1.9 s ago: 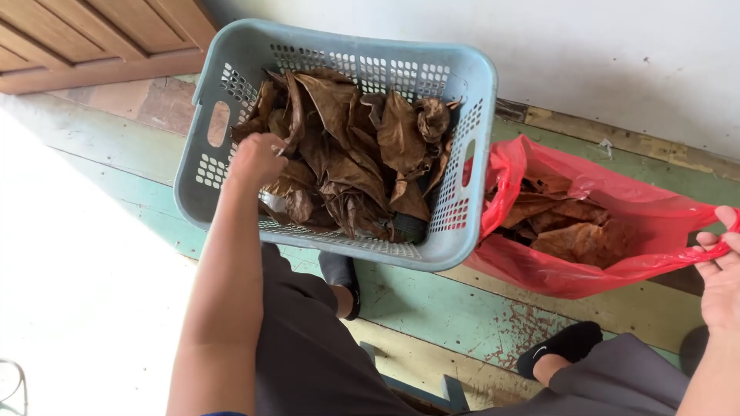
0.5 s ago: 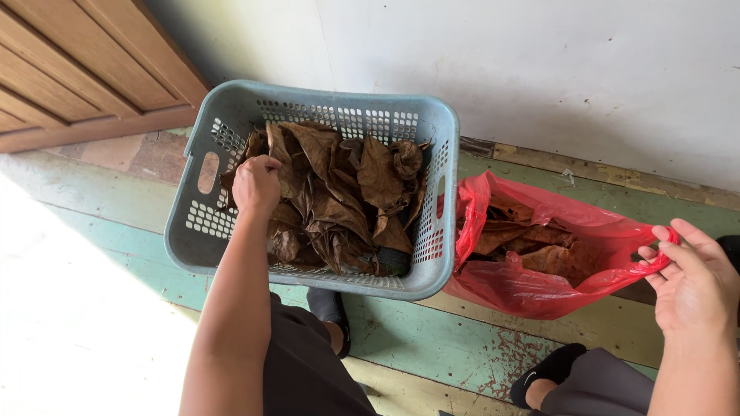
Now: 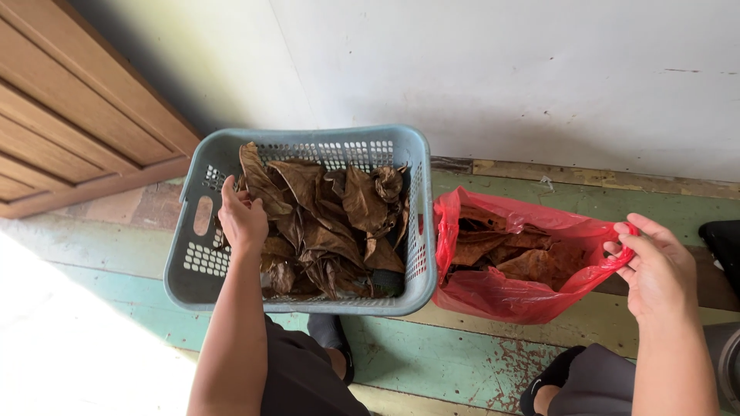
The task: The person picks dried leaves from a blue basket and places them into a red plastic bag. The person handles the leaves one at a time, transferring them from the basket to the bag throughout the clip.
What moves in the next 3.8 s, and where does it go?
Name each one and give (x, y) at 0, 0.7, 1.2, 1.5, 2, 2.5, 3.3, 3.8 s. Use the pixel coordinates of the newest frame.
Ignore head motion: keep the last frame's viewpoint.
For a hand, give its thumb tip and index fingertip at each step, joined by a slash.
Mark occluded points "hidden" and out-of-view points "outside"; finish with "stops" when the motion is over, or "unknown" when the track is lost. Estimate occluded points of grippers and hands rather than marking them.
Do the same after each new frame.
long curled dried leaf: (261, 185) (291, 155) (304, 146) (319, 146) (332, 156) (335, 154) (337, 146) (357, 163)
left hand: (255, 203)/(229, 178) (286, 168)/(282, 165) (301, 162)/(293, 157) (313, 159)/(308, 147) (325, 167)/(304, 132) (336, 173)/(326, 165) (339, 164)/(339, 160) (361, 179)/(367, 164)

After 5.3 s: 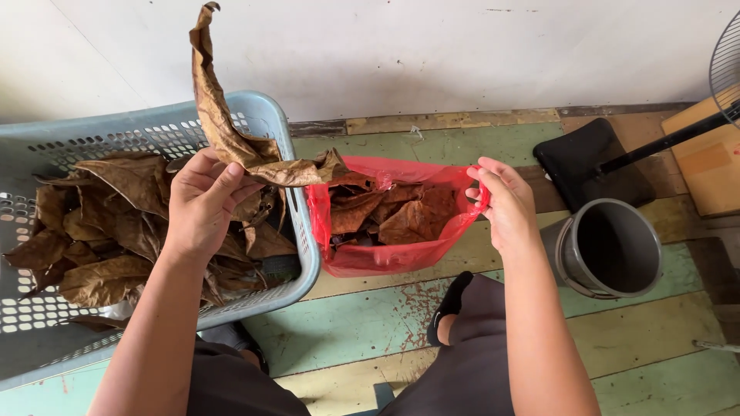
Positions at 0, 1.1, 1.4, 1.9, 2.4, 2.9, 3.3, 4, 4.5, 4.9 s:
long curled dried leaf: (245, 150) (270, 149) (281, 152) (305, 156) (320, 163) (332, 169) (338, 173) (349, 177) (356, 180) (361, 183)
left hand: (236, 164)/(238, 153) (262, 165)/(265, 158) (273, 166)/(275, 158) (298, 172)/(300, 163) (310, 179)/(311, 171) (321, 187)/(322, 176) (327, 189)/(327, 178) (335, 197)/(336, 187) (337, 200)/(340, 190) (338, 202)/(343, 193)

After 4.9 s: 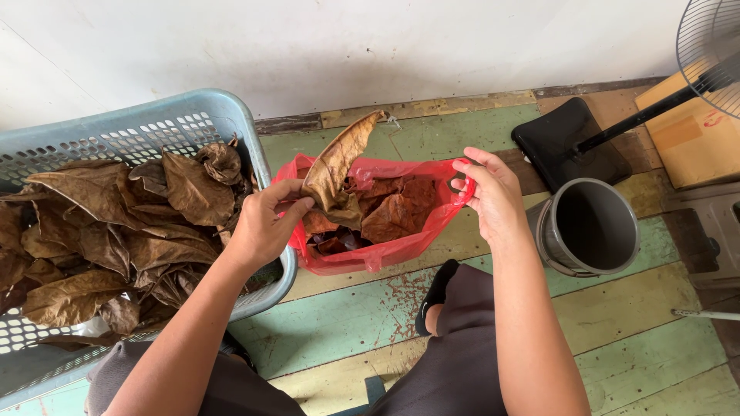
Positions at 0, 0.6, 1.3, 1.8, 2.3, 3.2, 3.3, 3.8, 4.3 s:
long curled dried leaf: (332, 179) (343, 186) (352, 191) (359, 194) (371, 204) (375, 209) stops
left hand: (309, 201)/(314, 191) (318, 207)/(318, 194) (323, 209)/(325, 199) (329, 213)/(326, 200) (337, 221)/(338, 210) (340, 227)/(341, 217) stops

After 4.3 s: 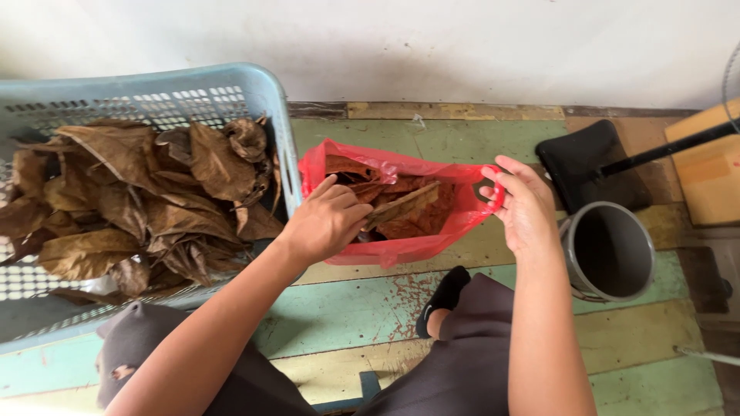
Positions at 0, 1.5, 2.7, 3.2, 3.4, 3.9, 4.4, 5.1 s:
pointed golden-brown dried leaf: (88, 253) (88, 253) (88, 253) (88, 253) (88, 253) (88, 253) (66, 252) (95, 243)
left hand: (365, 221)/(366, 212) (365, 235)/(371, 213) (341, 214)/(351, 203) (283, 192)/(285, 158) (250, 187)/(246, 146) (161, 205)/(158, 182) (107, 256)/(118, 240) (110, 288)/(118, 270)
right hand: (497, 176)/(499, 159) (496, 176)/(497, 159) (493, 171)/(490, 155) (483, 168)/(481, 152) (480, 167)/(477, 151) stops

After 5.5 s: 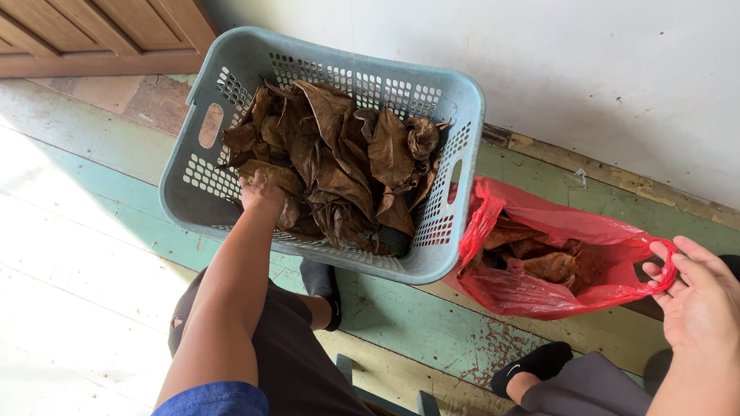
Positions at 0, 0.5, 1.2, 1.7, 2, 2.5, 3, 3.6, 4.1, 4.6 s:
pointed golden-brown dried leaf: (272, 176) (270, 175) (246, 171) (308, 130) (374, 123) (421, 127) (402, 109) (422, 118) (434, 125) (440, 129)
red plastic bag: (553, 254) (553, 256) (554, 263) (556, 272) (551, 268) (547, 258) stops
left hand: (267, 218)/(275, 201) (270, 227)/(281, 203) (283, 193)/(279, 172) (289, 157)/(294, 159) (348, 150)/(353, 134) (412, 138)/(400, 118) (406, 122)/(397, 110) (421, 132)/(412, 119) (429, 143)/(421, 127) (437, 147)/(429, 131)
right hand: (675, 260)/(675, 241) (678, 265)/(679, 245) (688, 267)/(687, 249) (688, 273)/(699, 251) (674, 266)/(706, 238) (674, 263)/(711, 233) (673, 264)/(702, 241) (677, 261)/(704, 239) stops

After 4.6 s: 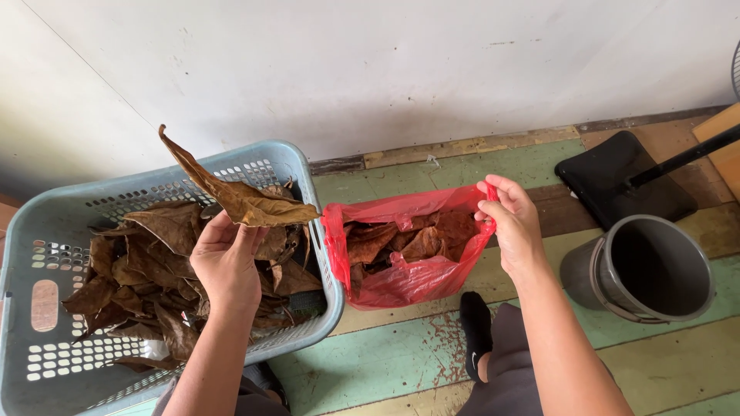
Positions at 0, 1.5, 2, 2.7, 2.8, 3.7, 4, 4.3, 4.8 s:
pointed golden-brown dried leaf: (244, 202) (287, 210) (294, 212) (311, 217) (312, 218) (324, 223) (327, 224) (337, 227) (346, 226)
left hand: (251, 217)/(239, 207) (290, 224)/(276, 214) (294, 226)/(281, 216) (309, 228)/(295, 220) (309, 229)/(295, 219) (317, 230)/(305, 220) (320, 231)/(309, 221) (331, 235)/(321, 222) (337, 237)/(331, 223)

